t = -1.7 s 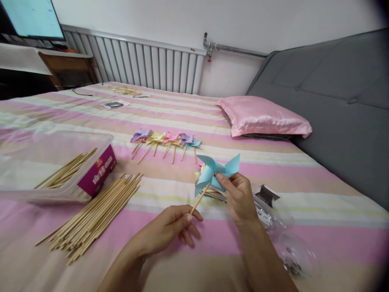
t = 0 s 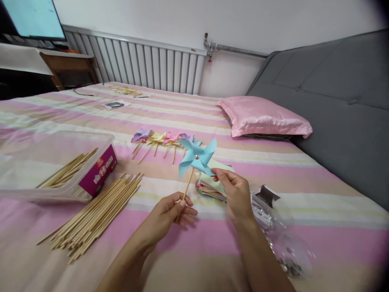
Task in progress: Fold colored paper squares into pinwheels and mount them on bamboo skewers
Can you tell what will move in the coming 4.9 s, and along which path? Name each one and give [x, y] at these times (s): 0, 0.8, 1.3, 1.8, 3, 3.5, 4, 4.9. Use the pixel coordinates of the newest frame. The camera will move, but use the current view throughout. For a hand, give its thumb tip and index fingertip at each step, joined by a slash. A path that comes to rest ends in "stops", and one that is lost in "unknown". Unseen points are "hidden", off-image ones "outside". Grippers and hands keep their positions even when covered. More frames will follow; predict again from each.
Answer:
light blue paper pinwheel on a skewer: [196, 158] [195, 158] [206, 170] [266, 220] [186, 213] [207, 212] [246, 212] [224, 140]
left hand: [191, 199]/[191, 207] [192, 198]/[192, 205] [189, 202]/[188, 194] outside/[168, 287] outside outside outside [165, 252]/[172, 217]
right hand: [217, 170]/[212, 169] [190, 191]/[184, 186] [188, 192]/[182, 193] [232, 266]/[216, 248] outside/[162, 284] [175, 279]/[172, 257] [224, 275]/[211, 254] [201, 213]/[193, 207]

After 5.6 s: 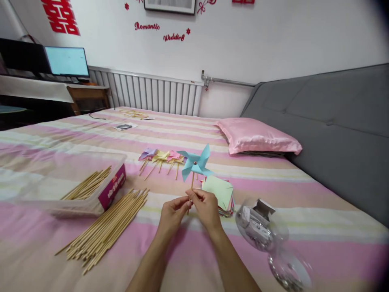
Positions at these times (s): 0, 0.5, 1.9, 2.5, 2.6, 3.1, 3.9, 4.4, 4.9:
light blue paper pinwheel on a skewer: [195, 164] [198, 167] [217, 180] [217, 180] [217, 180] [214, 178] [205, 172] [211, 176] [210, 175]
left hand: [192, 202]/[194, 197] [194, 204]/[193, 201] [200, 213]/[203, 213] [200, 213]/[204, 214] [200, 213]/[204, 214] [199, 212]/[202, 212] [196, 210]/[197, 208] [197, 212]/[199, 212] [197, 211]/[199, 212]
right hand: [189, 190]/[186, 198] [206, 186]/[218, 172] [218, 180]/[216, 181] [218, 180]/[216, 183] [218, 180]/[216, 183] [220, 178]/[217, 173] [218, 180]/[217, 177] [236, 175]/[236, 159] [232, 175]/[223, 166]

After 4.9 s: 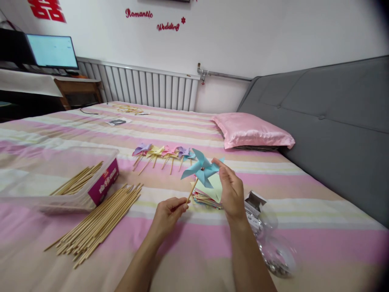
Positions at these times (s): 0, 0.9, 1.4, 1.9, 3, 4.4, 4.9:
light blue paper pinwheel on a skewer: [202, 169] [193, 163] [191, 163] [191, 163] [194, 163] [210, 174] [209, 174]
right hand: [222, 168]/[214, 160] [212, 170]/[204, 162] [208, 171]/[213, 157] [219, 167]/[220, 162] [211, 173]/[209, 169] [209, 174]/[207, 175] [208, 174]/[207, 176]

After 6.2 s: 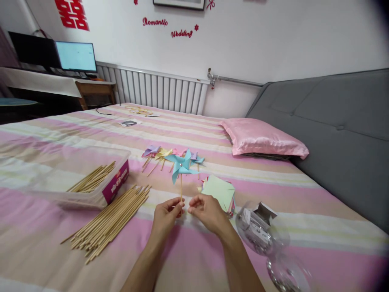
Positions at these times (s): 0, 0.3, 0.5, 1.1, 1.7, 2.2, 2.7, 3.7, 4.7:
light blue paper pinwheel on a skewer: [181, 165] [174, 166] [172, 165] [178, 162] [203, 140] [176, 141] [161, 149] [164, 153] [167, 150]
left hand: [187, 203]/[186, 201] [181, 201]/[180, 200] [180, 201]/[179, 200] [176, 196]/[177, 197] [166, 194]/[170, 196] [165, 195]/[169, 198] [158, 196]/[161, 194] [158, 196]/[161, 195] [167, 193]/[166, 194]
right hand: [190, 208]/[189, 206] [179, 216]/[178, 214] [175, 212]/[174, 214] [176, 207]/[175, 208] [200, 169]/[201, 169] [173, 169]/[175, 167] [154, 172]/[154, 172] [155, 171]/[158, 172] [203, 199]/[204, 194]

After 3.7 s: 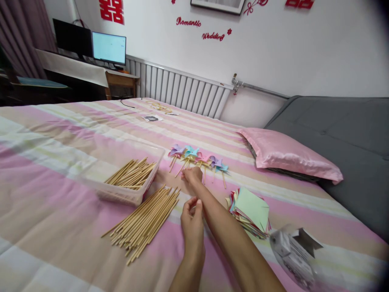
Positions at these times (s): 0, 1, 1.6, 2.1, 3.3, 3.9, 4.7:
pale green paper square: [253, 208] [253, 208] [253, 208] [258, 201] [263, 199] [272, 194] [230, 241]
left hand: [200, 200]/[199, 198] [211, 199]/[206, 198] [219, 201]/[213, 200] [219, 202]/[213, 201] [220, 202]/[215, 202] [220, 202]/[214, 202] [227, 215]/[222, 206]
right hand: [184, 170]/[185, 171] [253, 213]/[251, 207] [263, 219]/[261, 206] [264, 221]/[260, 207] [278, 209]/[267, 201] [292, 205]/[279, 196] [254, 239]/[254, 248]

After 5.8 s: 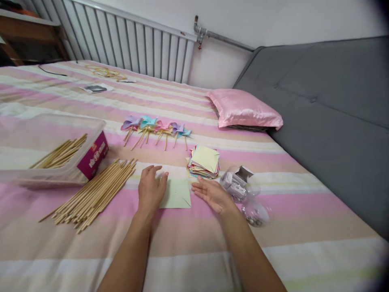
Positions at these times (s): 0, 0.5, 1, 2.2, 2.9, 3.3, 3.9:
pale green paper square: [176, 194] [174, 194] [173, 194] [174, 205] [182, 180] [179, 184] [176, 182]
stack of colored paper squares: [204, 163] [202, 159] [204, 152] stops
left hand: [165, 172]/[162, 167] [162, 172]/[159, 167] [161, 172]/[158, 167] [161, 181]/[160, 174] [181, 186]/[184, 170] [181, 188]/[180, 174] [175, 182]/[171, 170]
right hand: [198, 176]/[196, 180] [202, 158]/[201, 158] [205, 144]/[201, 142] [177, 195]/[176, 182] [182, 178]/[184, 164] [174, 187]/[179, 172] [173, 188]/[181, 173]

